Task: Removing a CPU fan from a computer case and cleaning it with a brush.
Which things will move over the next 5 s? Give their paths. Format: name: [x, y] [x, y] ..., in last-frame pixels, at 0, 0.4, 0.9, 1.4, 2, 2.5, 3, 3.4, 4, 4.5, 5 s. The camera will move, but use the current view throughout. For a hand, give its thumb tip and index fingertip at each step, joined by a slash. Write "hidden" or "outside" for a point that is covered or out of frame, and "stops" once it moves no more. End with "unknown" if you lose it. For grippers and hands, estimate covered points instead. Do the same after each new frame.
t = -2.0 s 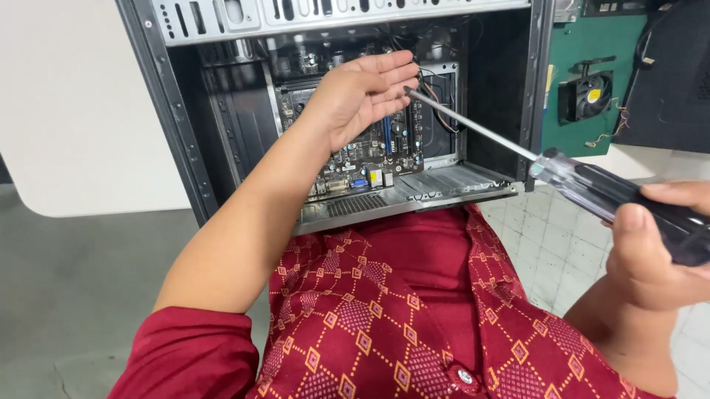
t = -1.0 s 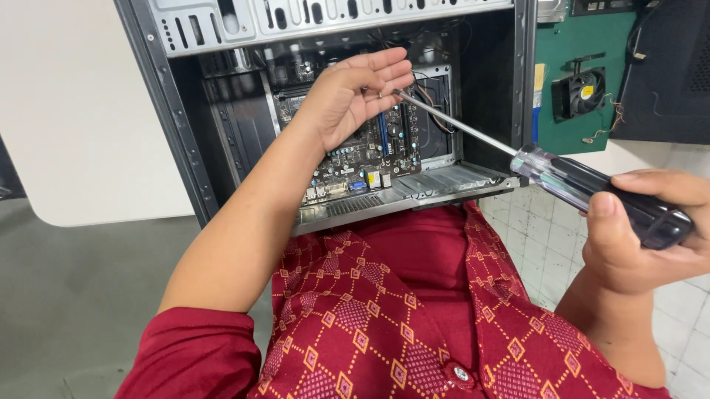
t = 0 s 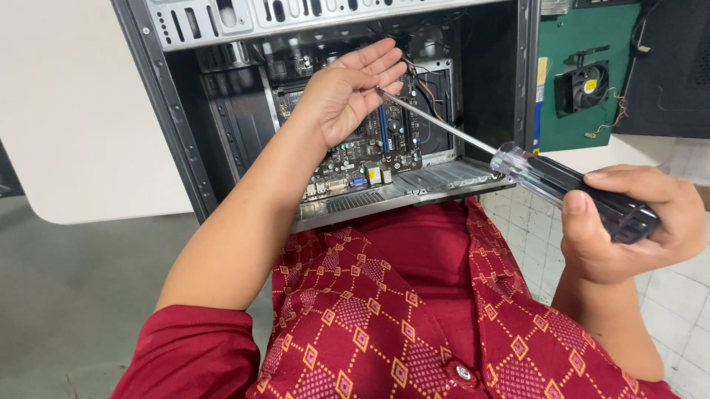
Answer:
screwdriver with clear and black handle: [514, 163] [515, 161] [519, 162] [520, 161] [536, 157] [485, 182] [454, 177] [445, 178] [443, 179] [425, 176] [423, 182]
small metal screw: [376, 89] [377, 85] [379, 83] [380, 81] [387, 75] [390, 117] [394, 157] [392, 155] [394, 154] [393, 155] hidden
left hand: [378, 82]/[390, 46] [376, 82]/[389, 44] [376, 81]/[390, 41] [380, 79]/[393, 39] [370, 73]/[381, 38] [358, 52]/[375, 34] [361, 51]/[381, 38] [362, 48]/[382, 37] [364, 48]/[384, 38] [364, 48]/[383, 37] [357, 44]/[380, 34]
right hand: [573, 189]/[598, 181] [577, 188]/[599, 179] [582, 191]/[604, 180] [585, 188]/[605, 180] [613, 191]/[628, 181] [525, 183]/[542, 176] [472, 177]/[487, 176] [464, 181]/[478, 180] [460, 183]/[475, 182] [424, 206]/[438, 180] [423, 202]/[465, 181]

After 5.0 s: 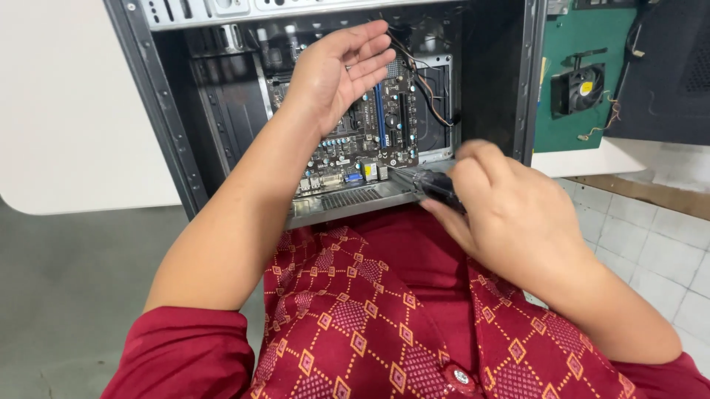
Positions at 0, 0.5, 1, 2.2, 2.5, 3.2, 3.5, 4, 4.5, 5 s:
screwdriver with clear and black handle: [425, 183] [428, 185] [417, 190] [428, 172] [436, 172] [443, 175] [440, 176] [442, 174] [522, 135] [530, 138]
small metal screw: hidden hidden hidden [345, 60] [346, 63] [345, 63] [344, 62] [345, 63] [357, 67] [369, 71]
left hand: [360, 37]/[383, 27] [362, 39]/[384, 29] [360, 37]/[383, 28] [360, 28]/[380, 25] [360, 34]/[379, 30] [360, 34]/[378, 29] [357, 34]/[375, 30] [361, 34]/[378, 30] [365, 68]/[385, 31] [375, 62]/[396, 39]
right hand: [424, 203]/[468, 184] [477, 212]/[447, 191] [436, 208]/[444, 192] [458, 202]/[442, 190] [435, 200]/[498, 195] [450, 193]/[503, 194] [496, 208]/[457, 191] [446, 201]/[485, 192] [576, 145]/[601, 134] [603, 154]/[621, 144]

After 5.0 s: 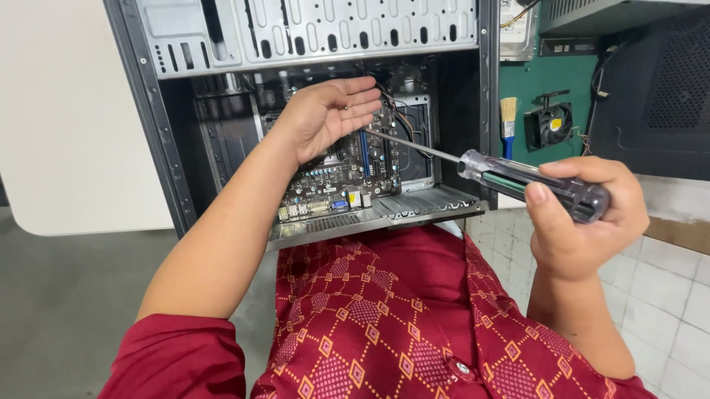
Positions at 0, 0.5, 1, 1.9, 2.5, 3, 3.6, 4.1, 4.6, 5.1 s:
screwdriver with clear and black handle: [477, 167] [478, 161] [472, 163] [482, 168] [309, 210] [253, 184] [260, 184] [260, 186] [250, 201] hidden
left hand: [351, 102]/[371, 82] [348, 95]/[364, 73] [345, 100]/[366, 72] [339, 88]/[359, 64] [252, 176]/[280, 148] [241, 200]/[268, 176] [246, 198]/[273, 175] [249, 200]/[273, 179] [255, 214]/[264, 202] [231, 219]/[248, 205]
right hand: [536, 181]/[553, 173] [544, 184]/[562, 174] [536, 189]/[557, 179] [555, 202]/[577, 186] [329, 212]/[338, 199] [248, 181]/[255, 169] [254, 183]/[259, 171] [255, 187]/[259, 174] [234, 206]/[240, 189] [203, 236]/[247, 201]

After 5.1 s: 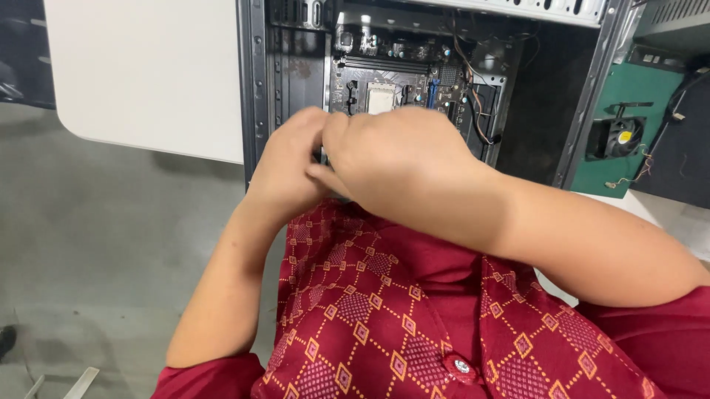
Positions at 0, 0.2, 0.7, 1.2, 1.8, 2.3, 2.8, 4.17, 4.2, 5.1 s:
screwdriver with clear and black handle: hidden hidden hidden hidden hidden hidden hidden [338, 158] [339, 158] [377, 142]
left hand: [323, 163]/[340, 152] [335, 162]/[337, 158] [334, 170]/[327, 161] [340, 161]/[325, 149] [340, 165]/[330, 164] [333, 164]/[331, 161] [340, 168]/[337, 160] [349, 171]/[348, 157] [350, 172]/[352, 151] [364, 166]/[366, 152]
right hand: [305, 172]/[357, 144] [328, 170]/[306, 160] [365, 166]/[353, 173] [357, 146]/[349, 147] [374, 160]/[346, 163] [319, 146]/[346, 144] [362, 171]/[355, 171] [343, 171]/[351, 146] [347, 179]/[347, 144] [374, 158]/[391, 143]

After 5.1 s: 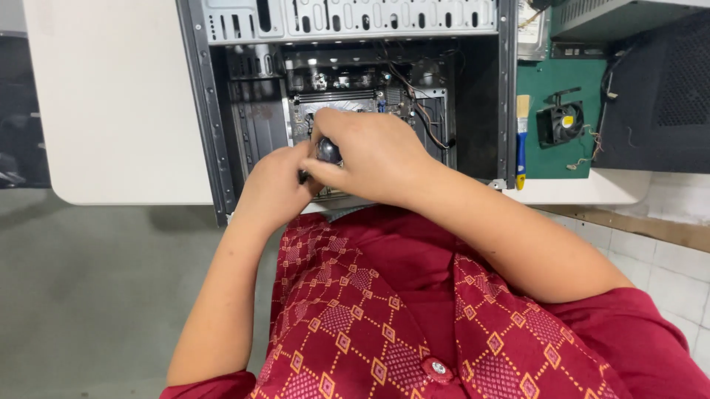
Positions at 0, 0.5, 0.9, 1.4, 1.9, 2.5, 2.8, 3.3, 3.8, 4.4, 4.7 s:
screwdriver with clear and black handle: [319, 153] [551, 115] outside outside outside outside outside outside outside [688, 89] [697, 86]
black CPU fan with heatsink and yellow sticker: [565, 122] [565, 122] [565, 122] [565, 122] [587, 113] [600, 101] [607, 97] [619, 95] [637, 92] [709, 63] [709, 63]
left hand: [317, 178]/[318, 167] [472, 154]/[480, 127] [518, 147]/[476, 102] [509, 145]/[496, 99] [559, 138]/[591, 104] [559, 128]/[584, 90] [560, 128]/[584, 89] [559, 130]/[584, 90] [562, 130]/[587, 90] [639, 104]/[630, 112] [648, 105]/[649, 111]
right hand: [311, 164]/[326, 150] [605, 79]/[594, 72] outside outside outside outside outside outside outside outside outside

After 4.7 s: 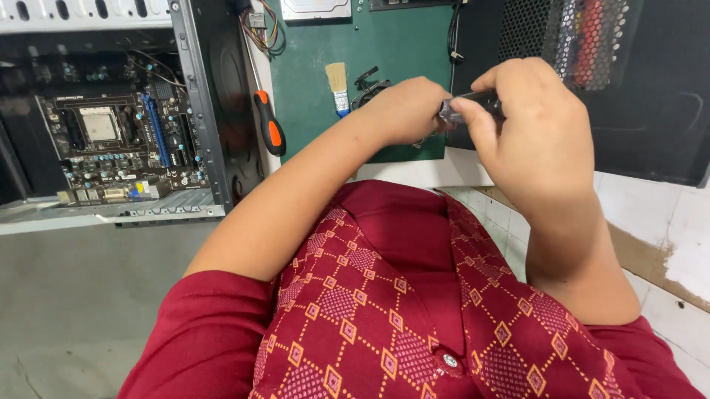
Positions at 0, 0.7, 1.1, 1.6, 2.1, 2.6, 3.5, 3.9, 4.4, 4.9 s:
screwdriver with clear and black handle: [450, 111] [451, 111] [450, 110] [450, 109] [471, 97] [483, 82] [496, 115] [492, 128] [549, 139] outside
black CPU fan with heatsink and yellow sticker: [372, 96] [372, 96] [372, 96] [372, 96] [372, 96] [382, 108] [382, 105] [348, 78] [361, 75] [452, 193]
left hand: [434, 125]/[437, 132] [458, 128]/[451, 105] [472, 135]/[464, 119] [462, 130]/[456, 119] [487, 108]/[483, 82] [385, 111]/[362, 55] [387, 133]/[363, 98] [367, 102]/[333, 54] [342, 113]/[396, 69] [435, 198]/[489, 171]
right hand: [465, 101]/[484, 92] [457, 115]/[481, 102] [487, 129]/[476, 135] [476, 119]/[481, 127] [486, 70]/[527, 30] [535, 33]/[551, 46] [507, 99]/[527, 104] [480, 132]/[531, 101] [519, 136]/[533, 123] outside

